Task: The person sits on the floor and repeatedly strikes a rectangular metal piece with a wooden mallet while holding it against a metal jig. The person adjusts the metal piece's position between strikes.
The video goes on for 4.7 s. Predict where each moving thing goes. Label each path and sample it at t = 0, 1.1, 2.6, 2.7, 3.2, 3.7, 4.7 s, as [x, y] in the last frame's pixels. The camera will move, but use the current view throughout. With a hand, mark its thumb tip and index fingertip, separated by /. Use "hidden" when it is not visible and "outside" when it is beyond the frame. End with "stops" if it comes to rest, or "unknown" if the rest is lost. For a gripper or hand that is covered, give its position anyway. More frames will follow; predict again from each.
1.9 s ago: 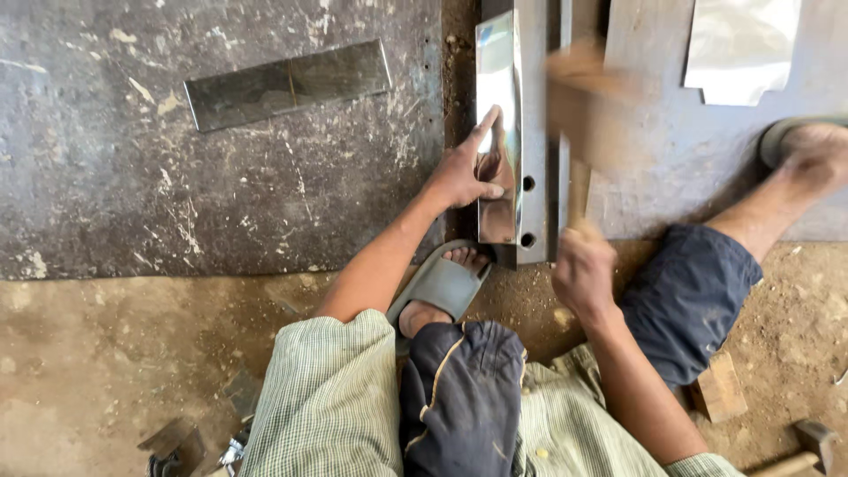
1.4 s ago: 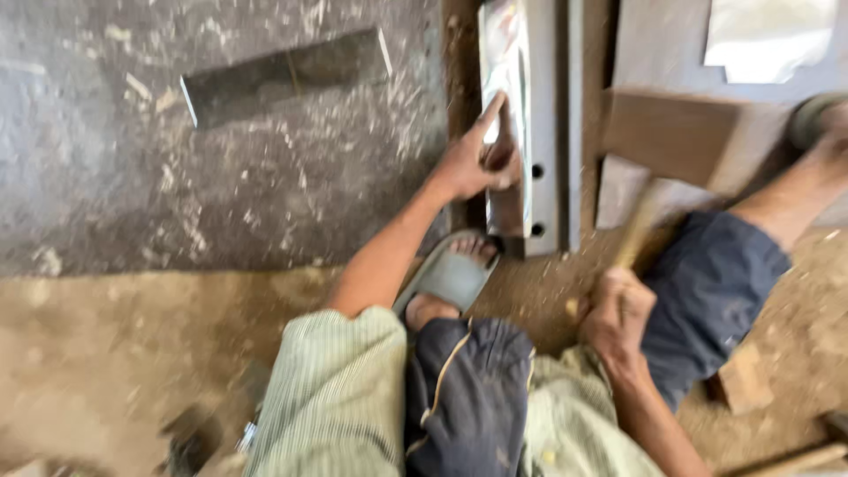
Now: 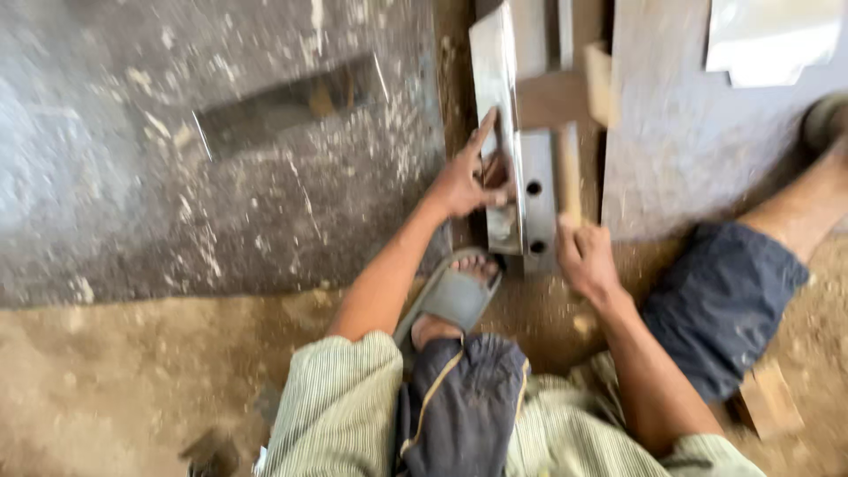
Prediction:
wooden mallet: [564, 114] [634, 22] [618, 73] [690, 105] [663, 151] [606, 194] [629, 272]
shiny folded metal strip: [497, 127] [498, 136] [501, 128] [499, 135] [499, 133] [499, 125] [504, 165]
left hand: [509, 204]/[491, 110] [506, 200]/[492, 105] [496, 148]/[494, 117] stops
right hand: [567, 230]/[570, 254] [583, 148]/[570, 178] [575, 204]/[563, 229] [608, 207]/[582, 233] [605, 260]/[580, 291] [587, 300]/[573, 328] [579, 347]/[567, 373]

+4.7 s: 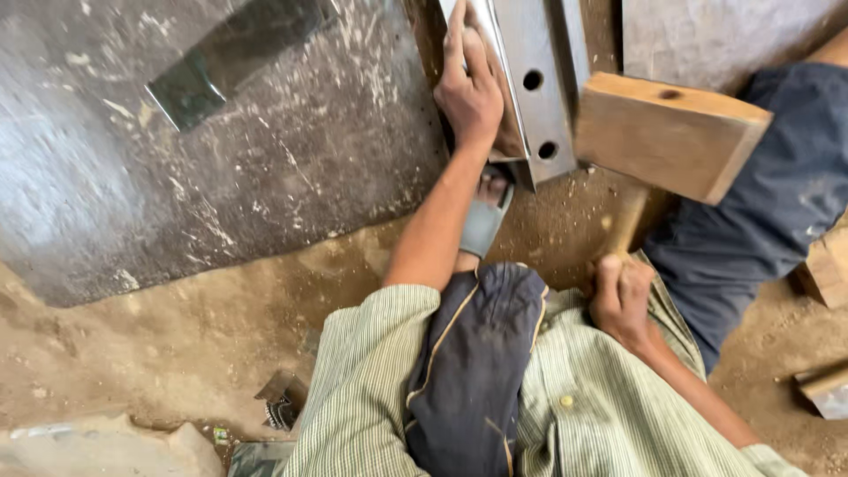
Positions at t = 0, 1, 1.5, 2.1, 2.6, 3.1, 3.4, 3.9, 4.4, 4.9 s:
wooden mallet: [660, 154] [642, 90] [642, 90] [642, 90] [642, 90] [642, 90] [642, 90] [636, 94] [664, 81] [580, 112]
shiny folded metal strip: [490, 53] [384, 69] [531, 167] hidden hidden hidden hidden hidden hidden outside
dark reflective metal strip: [241, 53] [241, 53] [241, 53] [241, 41] [289, 52] [490, 17] [494, 18] outside outside [470, 11]
left hand: [469, 33]/[457, 2] [450, 88]/[452, 56] [504, 150]/[499, 120] [304, 42]/[267, 1] [299, 40]/[284, 35] outside [552, 50]/outside [519, 24]/outside outside [505, 4]/outside
right hand: [606, 249]/[597, 278] [626, 167]/[686, 113] [643, 182]/[653, 139] outside [569, 135]/[567, 132] [546, 100]/[557, 93] [542, 96]/[551, 93] [583, 112]/[589, 118] [634, 163]/[630, 186] [591, 207]/[594, 232]

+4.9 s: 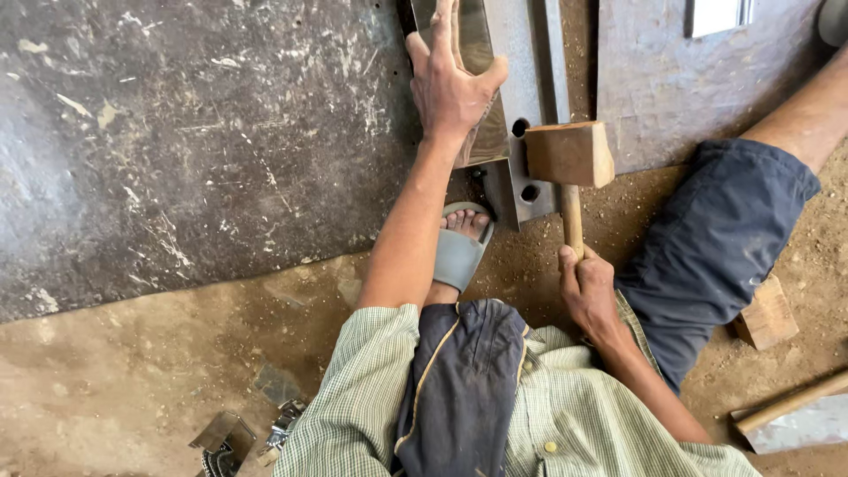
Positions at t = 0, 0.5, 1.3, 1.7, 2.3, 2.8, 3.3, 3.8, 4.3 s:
wooden mallet: [568, 167] [550, 169] [792, 260] [799, 255] [670, 149] [571, 141] [549, 87] [558, 57] outside
dark reflective metal strip: [466, 66] [468, 64] [472, 71] [474, 73] [472, 57] [461, 39] [462, 90] [455, 92] [455, 93]
left hand: [498, 65]/outside [497, 63]/outside [498, 65]/outside [500, 66]/[444, 4] [500, 65]/outside [512, 80]/outside [514, 96]/[443, 28] [500, 62]/outside [503, 62]/outside
right hand: [567, 253]/[568, 276] [566, 267]/[573, 279] [591, 266]/[583, 279] [643, 274]/[611, 288] [607, 248]/[592, 269] [569, 221]/[565, 254] [517, 194]/[531, 211] [555, 155]/[548, 182] [567, 92]/[564, 126]

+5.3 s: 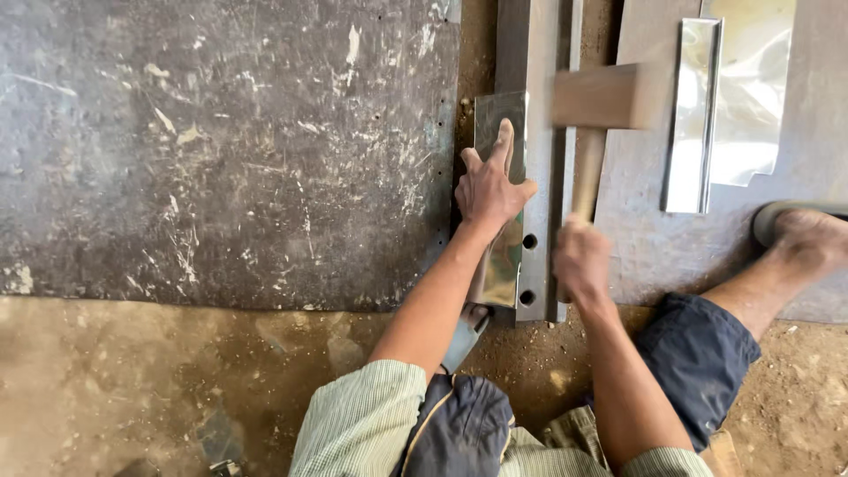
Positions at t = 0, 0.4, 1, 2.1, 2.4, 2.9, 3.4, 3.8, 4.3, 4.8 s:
wooden mallet: [598, 113] [643, 109] [658, 115] [574, 198] [599, 164] [749, 217] [608, 211] [710, 323] [658, 307] [582, 248]
dark reflective metal strip: [500, 199] [500, 199] [506, 198] [499, 190] [498, 176] [499, 177] [497, 174] [501, 193] [503, 183] [497, 177]
left hand: [533, 191]/[504, 119] [527, 190]/[501, 121] [532, 192]/[506, 124] [506, 199]/[500, 170] [503, 187]/[497, 162] [508, 180]/[504, 152] stops
right hand: [581, 228]/[570, 255] [592, 216]/[583, 228] [609, 202]/[594, 219] [538, 280]/[541, 305] [568, 272]/[552, 297] [603, 285]/[577, 302] [580, 320]/[566, 340] [589, 369]/[571, 384] [583, 388]/[565, 403] [566, 351]/[554, 369]

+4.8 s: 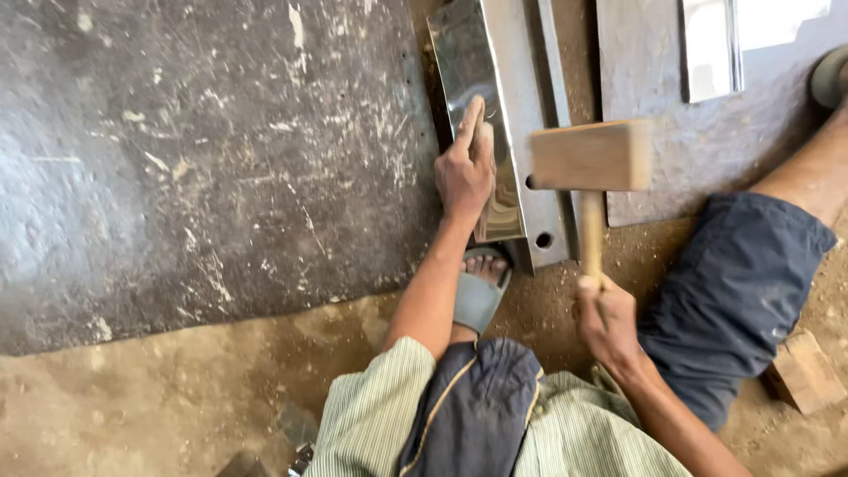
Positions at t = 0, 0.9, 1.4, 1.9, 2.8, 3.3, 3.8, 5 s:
wooden mallet: [591, 172] [596, 41] [566, 146] [597, 130] [677, 166] [681, 136] [605, 142] [616, 136]
dark reflective metal strip: [478, 122] [479, 122] [480, 123] [474, 103] [485, 104] [485, 110] [499, 132] [497, 157]
left hand: [485, 125]/[476, 97] [482, 137]/[475, 115] [498, 129]/[478, 99] [496, 84]/[468, 55] [504, 96]/[477, 62] [506, 121]/[481, 84] [508, 144]/[491, 112] [514, 118]/[488, 73]
right hand: [595, 285]/[586, 306] [585, 177]/[572, 214] [573, 222]/[582, 252] [612, 235]/[606, 256] [640, 267]/[620, 287] [644, 245]/[623, 270] [623, 234]/[613, 259] [613, 242]/[605, 261]

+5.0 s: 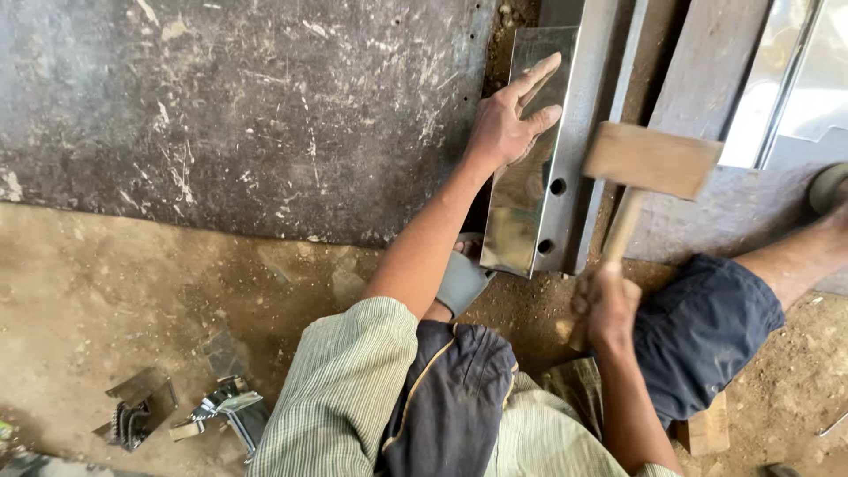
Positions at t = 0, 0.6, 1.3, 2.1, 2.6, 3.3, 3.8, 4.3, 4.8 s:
wooden mallet: [647, 172] [650, 152] [771, 130] [695, 59] [624, 115] outside outside [671, 18] [586, 126]
dark reflective metal strip: [530, 151] [531, 153] [532, 154] [529, 153] [524, 184] [531, 133] stops
left hand: [561, 118]/[558, 61] [559, 114]/[562, 52] [554, 117]/[549, 64] [558, 109]/[557, 50] [545, 143]/[525, 86] [540, 82]/[540, 43] [544, 68]/[543, 25] [544, 82]/[543, 44] [541, 74]/[539, 30]
right hand: [604, 270]/[591, 285] [609, 245]/[595, 264] [656, 212]/[627, 228] [626, 185]/[617, 205] [605, 197]/[590, 233] [612, 145]/[603, 184] [632, 144]/[617, 197] [618, 196]/[603, 223] [586, 249]/[587, 266]

